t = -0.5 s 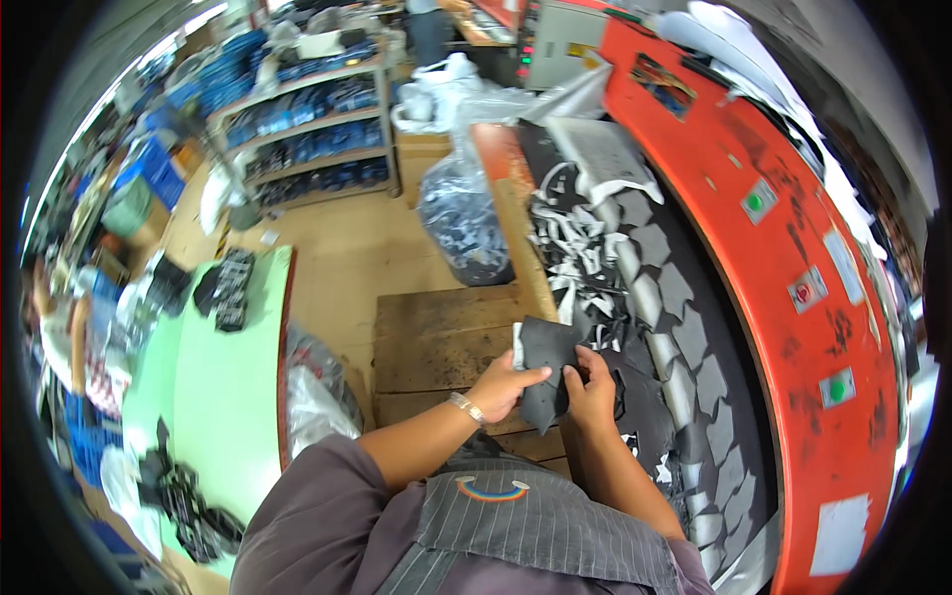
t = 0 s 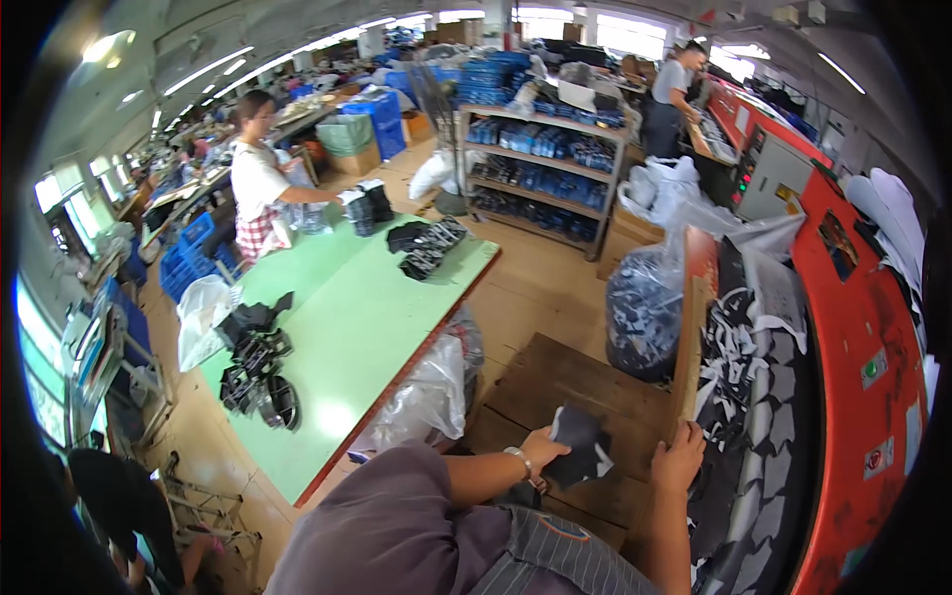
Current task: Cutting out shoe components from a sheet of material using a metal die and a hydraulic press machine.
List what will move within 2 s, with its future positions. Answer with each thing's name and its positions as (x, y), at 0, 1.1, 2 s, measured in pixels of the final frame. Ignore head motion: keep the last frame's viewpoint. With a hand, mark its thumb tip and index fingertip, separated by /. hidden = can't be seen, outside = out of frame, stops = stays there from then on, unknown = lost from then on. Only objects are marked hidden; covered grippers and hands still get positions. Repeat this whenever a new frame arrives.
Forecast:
stack of dark cut shoe pieces: (579, 445) (209, 208) (353, 291)
left hand: (571, 449)/(572, 434) (219, 222)/(221, 205) (360, 340)/(362, 343)

